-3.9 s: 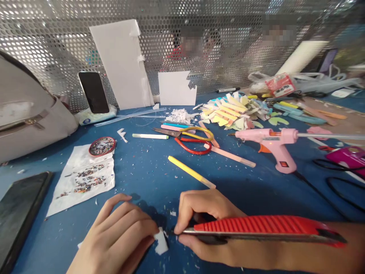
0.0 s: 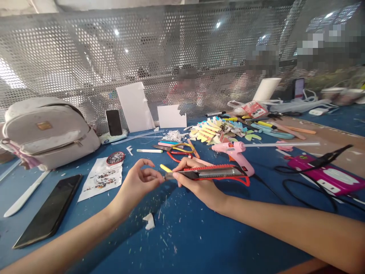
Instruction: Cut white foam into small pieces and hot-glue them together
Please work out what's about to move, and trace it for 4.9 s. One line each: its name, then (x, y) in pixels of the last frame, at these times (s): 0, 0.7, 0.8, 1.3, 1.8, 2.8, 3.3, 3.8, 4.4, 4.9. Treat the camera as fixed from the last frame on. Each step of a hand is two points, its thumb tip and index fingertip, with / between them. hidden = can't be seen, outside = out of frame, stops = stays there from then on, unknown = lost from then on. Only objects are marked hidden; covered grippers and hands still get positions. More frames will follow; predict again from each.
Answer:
red utility knife: (209, 174) (208, 178) (208, 177) (205, 177) (201, 185) (204, 197) (195, 185) (202, 191) (197, 206) (191, 205)
notched white foam piece: (149, 221) (149, 221) (149, 221) (149, 221) (150, 224) (156, 220) (156, 218) (154, 215) (156, 221) (157, 220)
left hand: (165, 176)/(154, 166) (177, 126)/(175, 122) (180, 127)/(178, 124) (157, 146)/(163, 145) (153, 236)/(149, 220) (153, 217)/(154, 212) (159, 219)/(155, 211) (149, 214)/(151, 204) (153, 219)/(149, 219) (155, 220)/(156, 210)
right hand: (174, 172)/(178, 176) (173, 176)/(177, 180) (173, 176)/(178, 179) (170, 180)/(174, 182) (165, 186)/(169, 187) (169, 212)/(163, 207) (171, 190)/(168, 190) (173, 197)/(170, 194) (170, 216)/(164, 211) (169, 217)/(163, 209)

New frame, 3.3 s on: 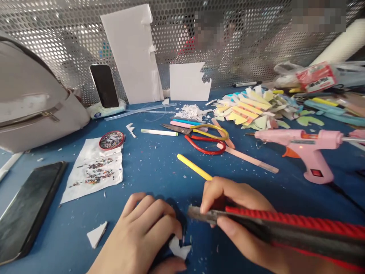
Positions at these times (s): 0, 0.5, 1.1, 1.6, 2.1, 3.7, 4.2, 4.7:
red utility knife: (282, 230) (313, 259) outside outside outside hidden hidden (241, 260)
left hand: (188, 262)/(178, 241) (171, 252)/(174, 237) (176, 255)/(169, 255) (180, 258)/(181, 238) (176, 259)/(180, 238) unknown
right hand: (213, 217)/(207, 218) (220, 236)/(215, 231) outside/(205, 263) outside/(203, 263) outside unknown

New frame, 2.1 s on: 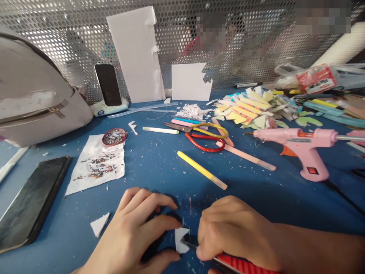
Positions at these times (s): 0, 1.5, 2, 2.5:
red utility knife: (242, 265) hidden hidden (237, 246)

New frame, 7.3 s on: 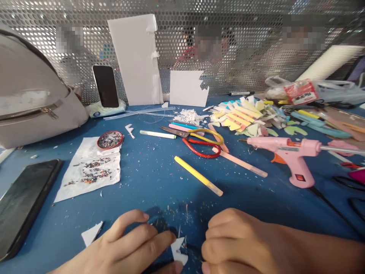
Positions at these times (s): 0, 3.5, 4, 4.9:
red utility knife: hidden hidden (195, 263) (319, 221)
notched white foam piece: (179, 251) hidden hidden (174, 261)
right hand: (214, 268)/outside outside outside (229, 191)/(229, 196)

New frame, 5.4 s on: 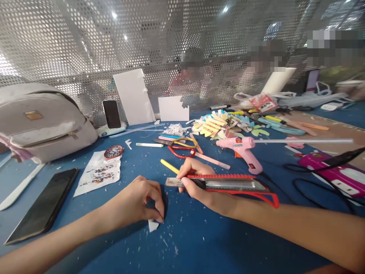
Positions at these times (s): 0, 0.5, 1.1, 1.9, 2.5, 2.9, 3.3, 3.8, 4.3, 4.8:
red utility knife: (224, 186) (224, 187) (228, 192) (227, 220) (228, 231) (219, 225) (217, 224) (221, 230) (207, 226) (214, 205)
notched white foam piece: (153, 225) (153, 225) (153, 225) (149, 220) (80, 190) (96, 196) (114, 202) (111, 208) (114, 205) (125, 190)
tiny white foam sliver: (163, 221) (151, 146) hidden hidden hidden hidden hidden hidden hidden hidden
left hand: (166, 220)/(165, 221) (154, 145)/(152, 149) (172, 124)/(178, 116) (151, 224)/(154, 217) (84, 195)/(87, 185) unknown
right hand: (181, 179)/(183, 180) (182, 180)/(183, 180) (182, 187)/(183, 184) (177, 211)/(172, 208) (176, 217)/(171, 216) (178, 217)/(170, 215) (176, 215)/(170, 213) (173, 219)/(166, 218) (156, 225)/(148, 223) (160, 205)/(168, 199)

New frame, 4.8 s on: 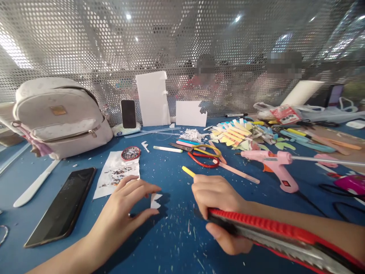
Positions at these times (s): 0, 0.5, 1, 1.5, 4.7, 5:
red utility knife: (277, 236) (205, 201) (218, 208) stops
notched white foam piece: (155, 202) (155, 203) (163, 208) (158, 204) (155, 206) (155, 206)
pink hot glue gun: (274, 164) (274, 164) (274, 164) (273, 163) (322, 156) (321, 156)
left hand: (157, 207)/(160, 195) (155, 204)/(163, 199) (159, 209)/(169, 213) (159, 209)/(163, 207) (236, 154)/(234, 147) unknown
right hand: (207, 227)/(215, 221) (211, 209)/(231, 214) (249, 195)/(260, 203) (271, 171)/(281, 175) (309, 163)/(311, 176) (310, 163)/(311, 175)

